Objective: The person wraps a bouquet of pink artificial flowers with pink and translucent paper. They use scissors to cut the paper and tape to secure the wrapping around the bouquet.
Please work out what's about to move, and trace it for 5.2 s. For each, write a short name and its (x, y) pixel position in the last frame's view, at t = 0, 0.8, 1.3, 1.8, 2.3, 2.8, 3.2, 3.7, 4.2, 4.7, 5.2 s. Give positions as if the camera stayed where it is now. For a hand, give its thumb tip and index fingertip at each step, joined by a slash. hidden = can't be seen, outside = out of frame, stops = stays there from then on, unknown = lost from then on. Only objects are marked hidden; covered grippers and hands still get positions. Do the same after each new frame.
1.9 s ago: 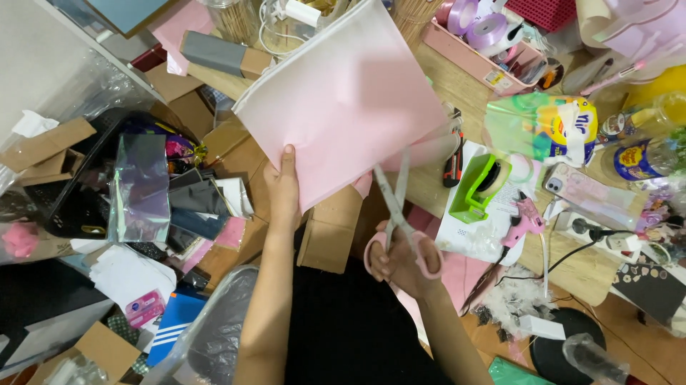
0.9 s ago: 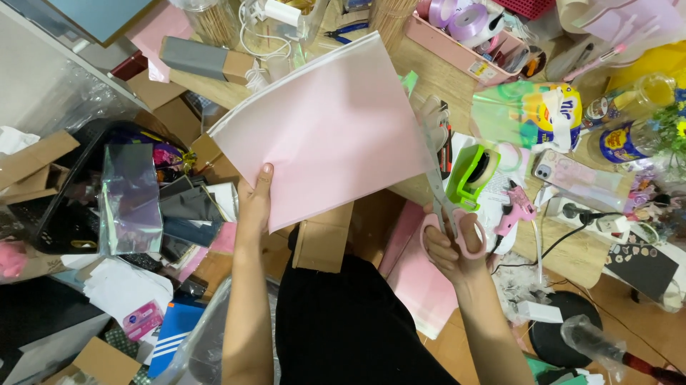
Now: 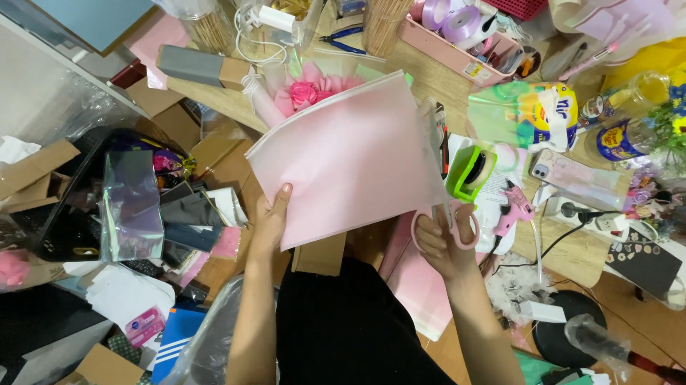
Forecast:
pink-handled scissors: (441, 195) (467, 189) (489, 192) (518, 137) (486, 119) (496, 137) (496, 137) hidden hidden hidden hidden
translucent pink wrapping sheet: (345, 163) (380, 186) (353, 227) (229, 187) (288, 202) (336, 219) (335, 228) (307, 219) (277, 232) (364, 206) (426, 202)
translucent pink wrapping sheet: hidden hidden hidden hidden hidden hidden hidden (498, 111) (517, 119) (518, 126) (518, 126)
left hand: (290, 174)/(293, 192) (318, 204)/(327, 212) (306, 230)/(309, 247) (232, 216)/(216, 204) (277, 220)/(277, 211) (309, 223)/(305, 219) (295, 220)/(296, 237) (257, 235)/(259, 226) (271, 225)/(280, 211) (389, 246)/(387, 211) (343, 222)/(371, 226)
right hand: (474, 202)/(441, 216) (486, 196)/(446, 195) (493, 188)/(475, 198) (518, 152)/(534, 146) (485, 144)/(477, 132) (393, 196)/(365, 191) (373, 218)/(377, 204) (535, 125)/(538, 122) (531, 146)/(585, 148) (363, 279)/(375, 213) (453, 241)/(457, 203)

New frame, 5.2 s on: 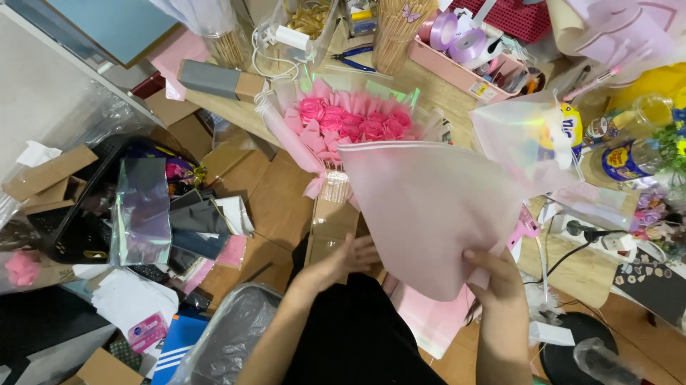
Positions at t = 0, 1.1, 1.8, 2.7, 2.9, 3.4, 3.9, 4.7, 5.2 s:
translucent pink wrapping sheet: (431, 214) (386, 203) (393, 222) (396, 219) (395, 211) (435, 210) (441, 216) (434, 205) (416, 204)
left hand: (350, 230)/(376, 237) (385, 208)/(386, 210) (397, 232)/(395, 218) (394, 230)/(398, 223) (390, 225)/(396, 220) (409, 244)/(405, 241) (402, 246)/(399, 247) stops
right hand: (458, 253)/(462, 216) (394, 258)/(393, 232) (406, 241)/(397, 239) (402, 238)/(397, 239) (402, 252)/(424, 233) (412, 239)/(417, 232) (407, 244)/(414, 231) (402, 245)/(410, 228) (400, 238)/(405, 226)

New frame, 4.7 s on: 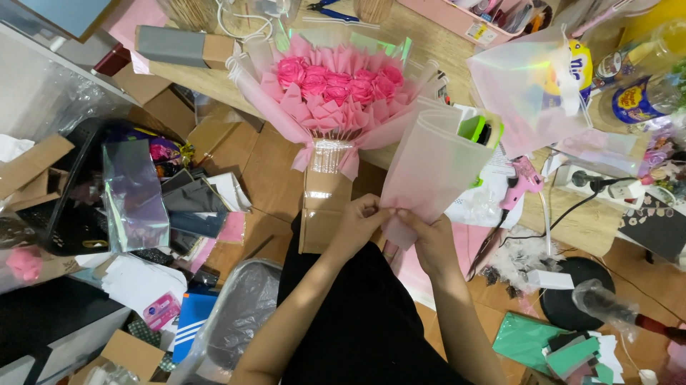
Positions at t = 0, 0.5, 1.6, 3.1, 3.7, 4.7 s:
translucent pink wrapping sheet: (431, 171) (410, 172) (396, 193) (317, 135) (324, 135) (377, 145)
left hand: (395, 212)/(391, 214) (399, 215)/(392, 220) (363, 224)/(352, 230) (302, 177)/(306, 165) (303, 174)/(307, 166) (336, 160)/(337, 160)
right hand: (399, 216)/(406, 197) (396, 209)/(400, 195) (399, 196)/(394, 183) (327, 206)/(342, 192) (309, 203)/(330, 195) (345, 169)/(349, 172)

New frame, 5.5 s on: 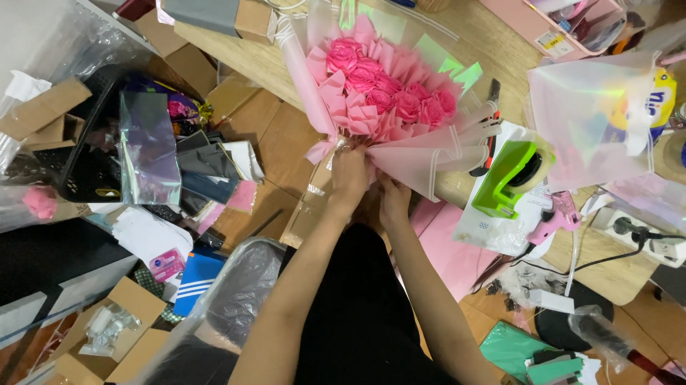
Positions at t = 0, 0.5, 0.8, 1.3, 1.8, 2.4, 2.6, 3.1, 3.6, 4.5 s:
left hand: (369, 161)/(365, 155) (368, 160)/(364, 155) (374, 161)/(369, 161) (380, 165)/(375, 160) (376, 161)/(374, 157) (379, 163)/(375, 162) (381, 166)/(377, 164) stops
right hand: (377, 166)/(381, 169) (376, 162)/(387, 155) (378, 165)/(388, 157) (377, 168)/(385, 159) (379, 167)/(385, 161) (380, 169)/(385, 160) (381, 169)/(388, 161) (418, 192)/(439, 188) (440, 157)/(442, 163) (445, 157)/(446, 159)

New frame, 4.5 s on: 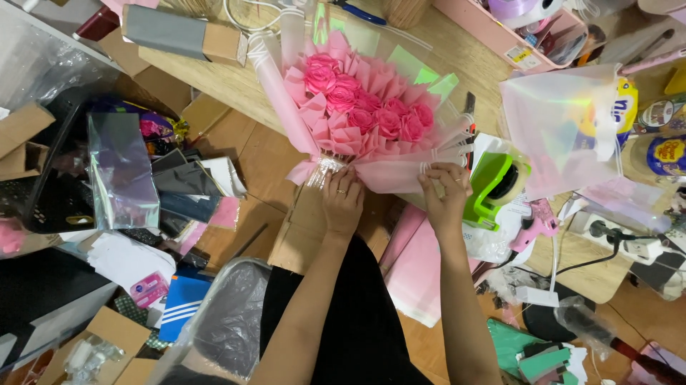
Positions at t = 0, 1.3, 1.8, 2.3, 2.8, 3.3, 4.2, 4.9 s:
left hand: (362, 182)/(359, 184) (361, 182)/(360, 183) (362, 180)/(361, 183) (362, 179)/(361, 183) (364, 179)/(364, 183) (364, 181)/(362, 185) (359, 192)/(354, 173) (343, 169)/(344, 161)
right hand: (422, 174)/(424, 176) (438, 197)/(447, 188) (415, 174)/(426, 165) (416, 173)/(422, 173) (421, 175)/(427, 178) (406, 208)/(410, 201) (361, 186)/(367, 176) (358, 171)/(364, 163)

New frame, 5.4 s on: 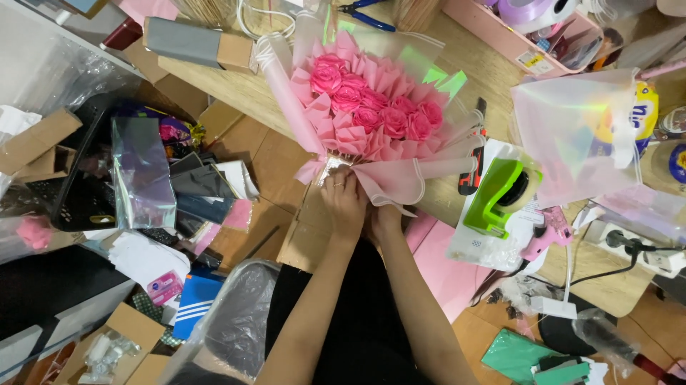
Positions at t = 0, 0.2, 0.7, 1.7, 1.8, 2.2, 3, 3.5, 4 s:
translucent pink wrapping sheet: (390, 183) (388, 183) (371, 193) (379, 191) (381, 193) (382, 187) (396, 166) (397, 174) (398, 175)
right hand: (366, 180)/(375, 172) (368, 181)/(374, 174) (374, 175)/(376, 172) (379, 198)/(393, 192) (388, 235)/(396, 232) (355, 215)/(361, 202) (392, 174)/(397, 176) (419, 166)/(420, 170) (422, 185)/(418, 174)

